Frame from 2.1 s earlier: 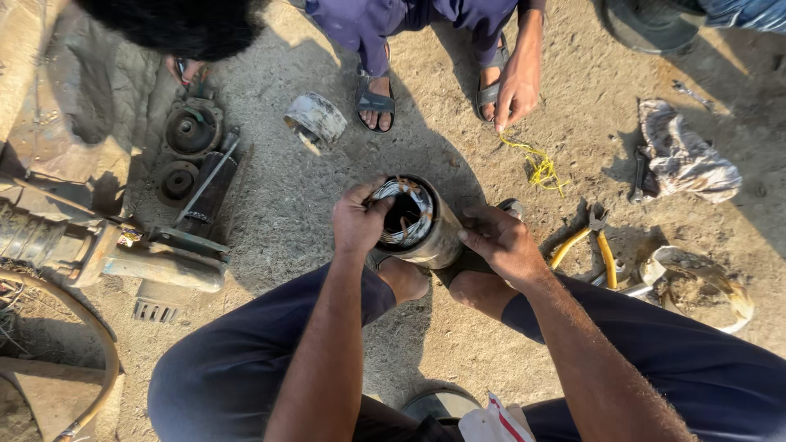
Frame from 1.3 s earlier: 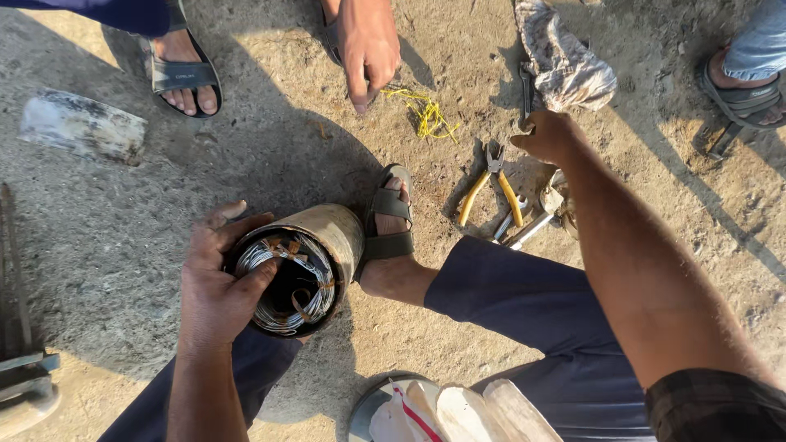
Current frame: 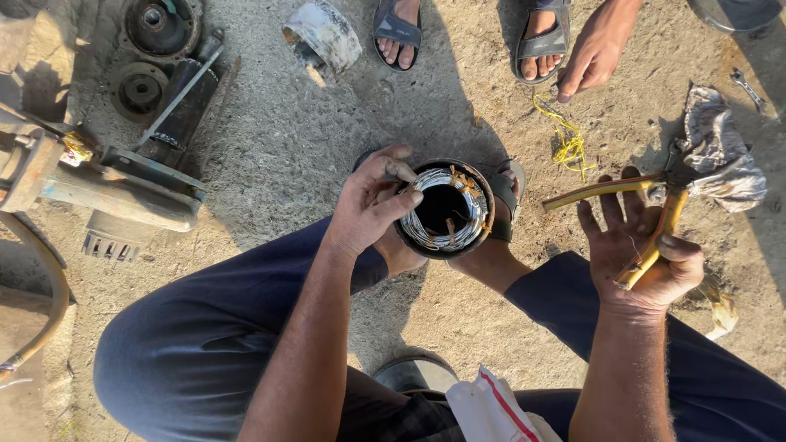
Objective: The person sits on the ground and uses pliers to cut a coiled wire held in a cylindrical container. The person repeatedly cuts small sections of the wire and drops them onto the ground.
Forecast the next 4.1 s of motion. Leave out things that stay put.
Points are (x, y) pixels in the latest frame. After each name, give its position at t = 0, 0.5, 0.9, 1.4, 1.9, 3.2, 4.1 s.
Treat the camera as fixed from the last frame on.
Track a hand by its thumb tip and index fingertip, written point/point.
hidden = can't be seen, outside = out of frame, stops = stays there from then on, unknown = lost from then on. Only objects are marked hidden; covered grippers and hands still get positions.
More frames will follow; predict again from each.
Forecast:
yellow-handled pliers: (651, 203) (571, 246) (572, 240) (569, 237) (550, 232) (527, 231) (529, 235)
small orange wire scrap: hidden (420, 228) (391, 219) (407, 250) (420, 278) stops
left hand: (416, 195)/(412, 178) (451, 243)/(443, 230) (408, 239)/(416, 233) (433, 281)/(416, 274) (461, 203)/(475, 179) (376, 170)/(393, 154) (492, 227)/(471, 154)
right hand: (666, 246)/(646, 232) (561, 279)/(560, 265) (542, 277)/(544, 248) (535, 296)/(543, 246) (544, 270)/(557, 253) (544, 275)/(545, 241) (540, 272)/(553, 252)

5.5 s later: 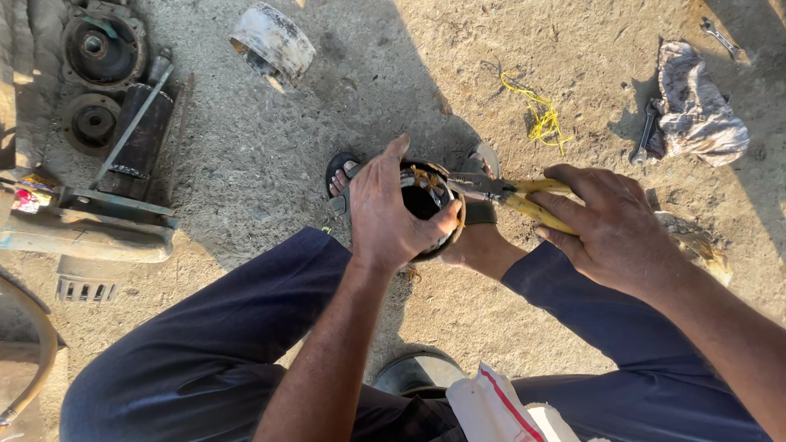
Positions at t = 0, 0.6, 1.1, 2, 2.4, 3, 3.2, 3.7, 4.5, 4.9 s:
cylindrical motor housing with wire coil: (425, 210) (422, 192) (461, 209) (462, 207) (459, 204) (460, 207) (462, 206) (445, 219) (441, 214) (446, 212)
yellow-handled pliers: (516, 196) (557, 170) (581, 188) (544, 204) (538, 198) (525, 203) (533, 206) (478, 228) (533, 203) (536, 203)
left hand: (456, 207)/(404, 138) (441, 194)/(422, 147) (474, 227)/(493, 166) (488, 262)/(459, 161) (504, 263)/(466, 176) (496, 257)/(463, 165) (490, 264)/(468, 161) (459, 197)/(448, 169) (430, 206)/(446, 175) (433, 201)/(447, 160)
right hand: (542, 237)/(535, 199) (577, 212)/(577, 170) (598, 235)/(596, 191) (583, 253)/(574, 208) (621, 237)/(586, 195) (601, 210)/(621, 206) (570, 238)/(587, 213) (462, 249)/(451, 259) (614, 233)/(573, 195) (613, 232)/(577, 193)

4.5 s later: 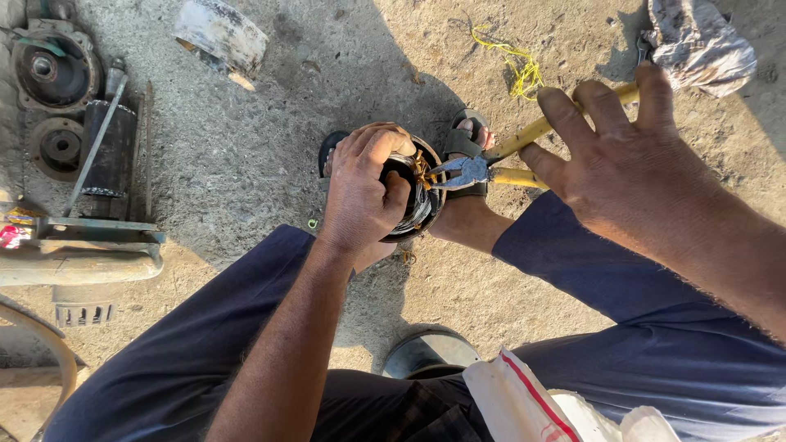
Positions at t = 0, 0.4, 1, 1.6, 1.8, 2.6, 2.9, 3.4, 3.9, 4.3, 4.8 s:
yellow-handled pliers: (504, 163) (505, 162) (500, 188) (492, 199) (504, 180) (495, 187) (463, 193) (507, 171) (499, 155) (496, 168) (481, 201)
left hand: (394, 183)/(403, 146) (394, 176)/(400, 130) (384, 168)/(397, 128) (429, 197)/(419, 163) (411, 174)/(403, 165) (366, 169)/(377, 146) (396, 166)/(389, 158) (423, 187)/(411, 175) (424, 178)/(419, 176) (424, 176)/(414, 177) (411, 176)/(412, 167)
right hand: (593, 183)/(544, 148) (589, 182)/(547, 145) (522, 230)/(539, 193) (511, 247)/(511, 211) (545, 218)/(530, 180) (515, 224)/(539, 219) (455, 219)/(445, 234) (558, 208)/(539, 168) (582, 170)/(548, 138) (555, 182)/(572, 158) (492, 233)/(507, 228)

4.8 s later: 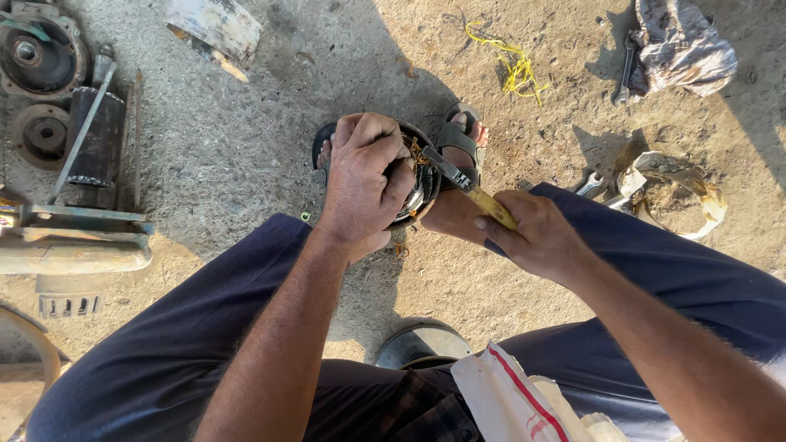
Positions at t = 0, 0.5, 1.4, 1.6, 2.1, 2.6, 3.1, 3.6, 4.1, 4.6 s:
cylindrical motor housing with wire coil: (408, 176) (412, 178) (413, 181) (403, 182) (395, 180) (414, 170) (409, 174) (392, 175) stops
yellow-handled pliers: (473, 193) (500, 158) (481, 150) (494, 158) (454, 220) (466, 186) (469, 200) outside (497, 147) (490, 131)
left hand: (405, 165)/(406, 155) (422, 165)/(413, 154) (423, 161)/(412, 157) (414, 148)/(404, 141) (413, 181)/(398, 164) (416, 186)/(401, 166) (402, 169)/(401, 130) (413, 157)/(413, 133) (409, 146)/(408, 128) (408, 146)/(413, 131)
right hand: (484, 225)/(498, 221) (586, 175)/(549, 143) (583, 148)/(580, 120) (527, 186)/(566, 176) (450, 239)/(445, 263) (461, 228)/(448, 230) (462, 220)/(463, 236) (639, 74)/(654, 57) (531, 184)/(518, 147) (541, 139)/(526, 113)

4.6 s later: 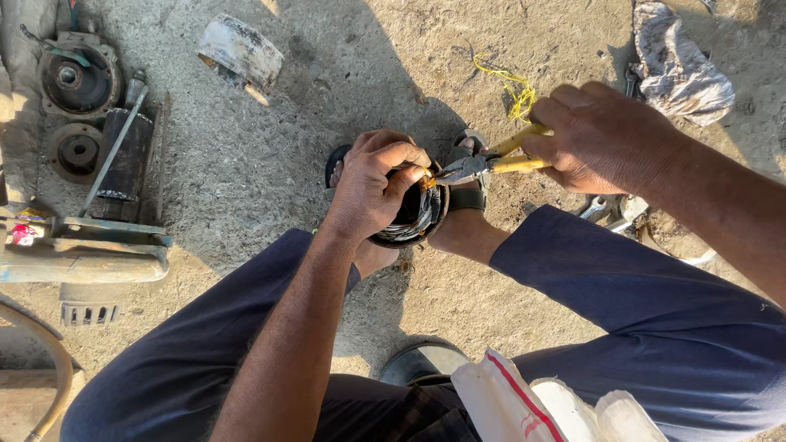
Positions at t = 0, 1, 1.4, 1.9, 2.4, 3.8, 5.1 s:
yellow-handled pliers: (497, 160) (545, 203) (496, 190) (491, 186) (460, 218) (499, 162) (570, 154)
left hand: (420, 175)/(425, 161) (444, 180)/(443, 175) (444, 163)/(442, 160) (458, 127)/(452, 132) (446, 131)/(443, 130) (428, 176)/(431, 113) (426, 175)/(416, 153)
right hand: (546, 168)/(531, 144) (536, 243)/(540, 225) (510, 226)/(513, 197) (508, 215)/(525, 203) (456, 250)/(446, 261) (549, 155)/(554, 140) (563, 186)/(580, 196)

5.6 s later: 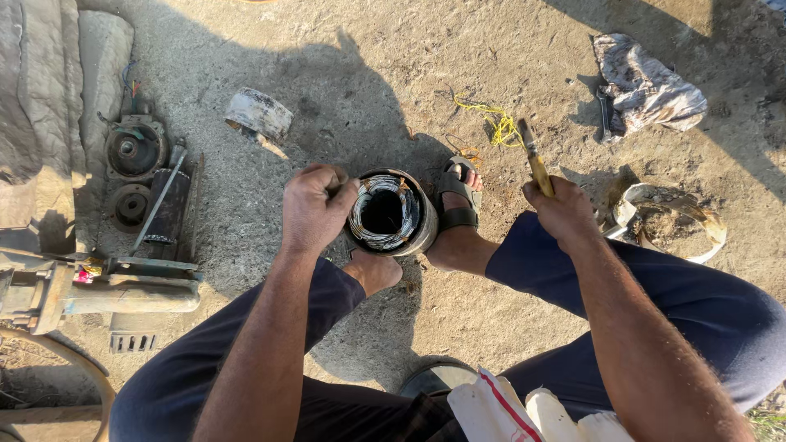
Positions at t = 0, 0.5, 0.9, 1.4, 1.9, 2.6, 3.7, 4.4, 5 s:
cylindrical motor housing with wire coil: (391, 212) (389, 216) (384, 214) (383, 221) (396, 238) (399, 228) (423, 207) (411, 180) (439, 180)
yellow-handled pliers: (536, 162) (470, 203) (450, 202) (518, 201) (687, 215) (510, 190) (521, 178) (492, 176) (465, 160)
left hand: (356, 189)/(340, 199) (380, 180)/(378, 175) (388, 198)/(385, 174) (386, 186)/(367, 170) (430, 256)/(405, 190) (359, 190)/(348, 152) (419, 175)/(435, 165) (420, 160)/(421, 130) (432, 159)/(438, 131)
right hand: (523, 188)/(532, 200) (481, 239)/(485, 207) (467, 237)/(467, 204) (539, 235)/(545, 203) (714, 295)/(741, 242) (543, 231)/(532, 195) (558, 210)/(547, 174) (562, 191)/(528, 169) (518, 135)/(485, 113)

